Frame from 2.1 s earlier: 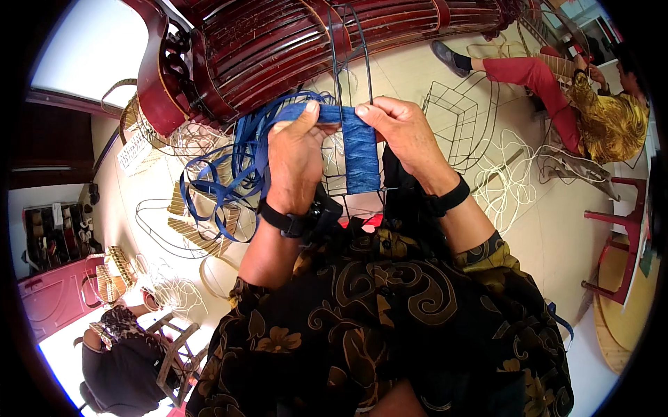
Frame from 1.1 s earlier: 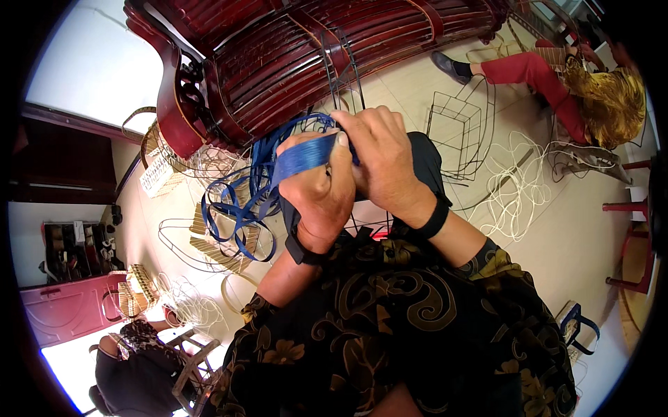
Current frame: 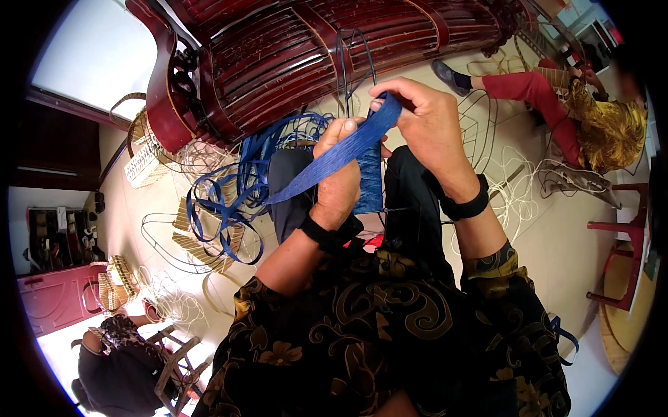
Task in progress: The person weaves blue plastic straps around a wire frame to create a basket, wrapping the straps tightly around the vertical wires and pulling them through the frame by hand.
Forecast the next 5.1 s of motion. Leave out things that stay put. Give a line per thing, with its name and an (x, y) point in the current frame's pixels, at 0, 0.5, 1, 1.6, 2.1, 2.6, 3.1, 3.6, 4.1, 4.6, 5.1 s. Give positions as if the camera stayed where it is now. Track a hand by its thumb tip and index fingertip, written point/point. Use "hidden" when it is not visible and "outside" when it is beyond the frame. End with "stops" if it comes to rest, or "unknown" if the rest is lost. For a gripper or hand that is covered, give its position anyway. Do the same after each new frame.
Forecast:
long blue plastic strap: (342, 153) (329, 119) (344, 105) (408, 99) (448, 107) (399, 93) (447, 135) (402, 105) (395, 120) (384, 109) (446, 181)
left hand: (353, 121)/(372, 123) (359, 122)/(361, 114) (360, 122)/(362, 119) (356, 121)/(370, 123) (363, 123)/(376, 124) (353, 120)/(366, 118) (357, 126)/(375, 124) (348, 122)/(365, 125) (357, 121)/(374, 123) (353, 123)/(370, 123) (355, 121)/(368, 119)
right hand: (389, 107)/(375, 94) (374, 99)/(372, 64) (388, 103)/(369, 75) (520, 88)/(476, 60) (572, 142)/(571, 139) (459, 97)/(450, 93) (561, 156)/(564, 144) (496, 127)/(494, 120) (551, 164)/(553, 151) (446, 116)/(445, 108) (575, 214)/(579, 205)

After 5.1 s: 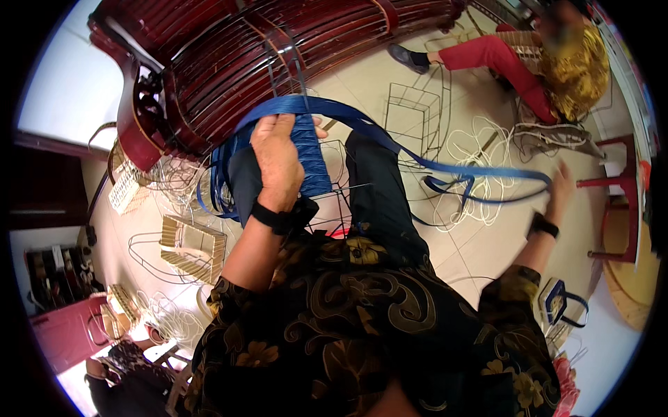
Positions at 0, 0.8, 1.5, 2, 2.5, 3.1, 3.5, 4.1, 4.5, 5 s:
long blue plastic strap: (417, 160) (331, 96) (355, 117) (359, 97) (413, 129) (345, 89) (415, 130) (302, 96) (491, 113) (378, 137)
left hand: (295, 105)/(308, 101) (293, 104)/(309, 103) (293, 100)/(308, 99) (294, 100)/(308, 97) (299, 107)/(313, 103) (295, 103)/(309, 99) (298, 106)/(311, 101) (297, 104)/(309, 101) (280, 103)/(291, 93) (294, 111)/(304, 103)
right hand: (560, 176)/(563, 166) (373, 97)/(370, 90) (407, 109)/(404, 90) (433, 113)/(434, 119) (568, 190)/(570, 189) (401, 95)/(401, 90) (583, 242)/(585, 247) (330, 113)/(328, 99) (573, 184)/(576, 183) (422, 150)/(412, 150)

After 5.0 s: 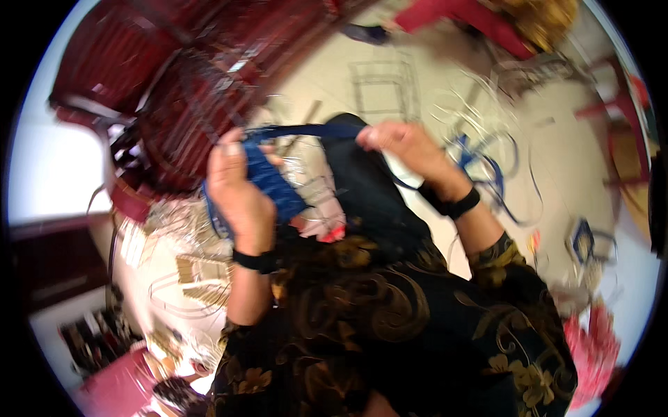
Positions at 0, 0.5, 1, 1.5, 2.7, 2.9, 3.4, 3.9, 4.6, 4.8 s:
black wire basket frame with blue wrapping: (266, 175) (258, 166) (261, 166) (261, 161) (263, 163) (265, 164) (264, 166) (248, 160) (250, 161) (259, 161)
long blue plastic strap: (329, 130) (272, 120) (286, 129) (300, 104) (278, 108) (267, 121) (235, 169) (196, 175) (234, 158) (234, 159)
left hand: (231, 141)/(240, 128) (231, 145)/(238, 132) (234, 142)/(244, 131) (219, 138)/(256, 120) (237, 132)/(257, 113) (221, 137)/(248, 116) (244, 145)/(254, 134) (233, 148)/(231, 129) (217, 126)/(214, 126) (224, 131)/(216, 124)
right hand: (378, 127)/(370, 130) (269, 125)/(265, 137) (301, 127)/(298, 126) (314, 84)/(334, 87) (298, 93)/(328, 95) (285, 118)/(315, 118) (223, 170)/(239, 167) (201, 179)/(209, 173) (241, 127)/(262, 131) (242, 127)/(262, 132)

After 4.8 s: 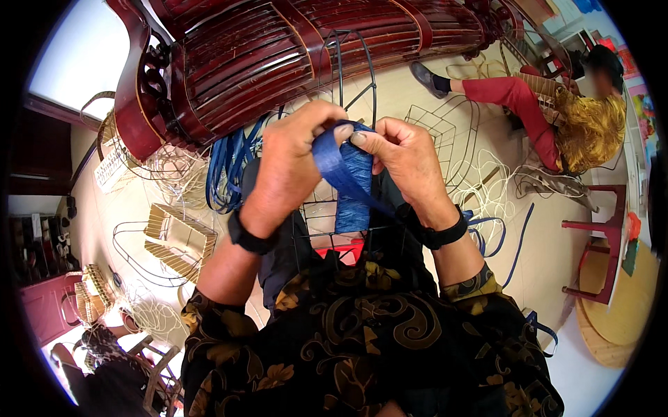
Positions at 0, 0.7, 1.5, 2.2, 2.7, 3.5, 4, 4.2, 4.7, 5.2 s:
black wire basket frame with blue wrapping: (355, 179) (359, 181) (351, 174) (343, 170) (344, 170) (336, 174) (345, 185) (351, 177) stops
long blue plastic strap: (334, 165) (377, 162) (378, 137) (362, 133) (324, 124) (221, 130) (225, 128) (236, 122) (238, 117) (250, 98)
left hand: (344, 132)/(339, 119) (352, 136)/(373, 136) (347, 134)/(357, 129) (316, 124)/(326, 136) (294, 129)/(303, 147) (143, 174)/(161, 178) (156, 144)/(160, 143) (135, 140)/(149, 137) (150, 128)/(155, 142) (199, 152)/(199, 124)
right hand: (355, 136)/(372, 154) (367, 131)/(385, 154) (359, 137)/(378, 149) (375, 128)/(367, 137) (356, 125)/(366, 113) (314, 114)/(305, 95) (329, 126)/(336, 103) (365, 132)/(381, 138) (344, 111)/(322, 132) (339, 113)/(336, 135)

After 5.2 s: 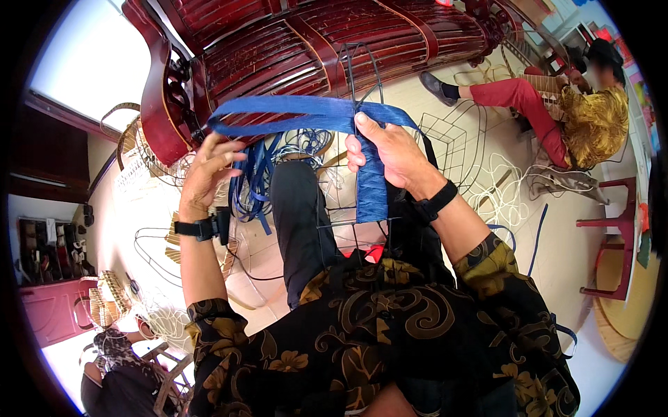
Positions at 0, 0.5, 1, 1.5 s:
long blue plastic strap: (277, 106) (317, 120) (251, 108) (338, 104)
left hand: (230, 154)/(228, 130) (348, 106)/(344, 106) (124, 169)/(131, 173) (340, 98)/(334, 104)

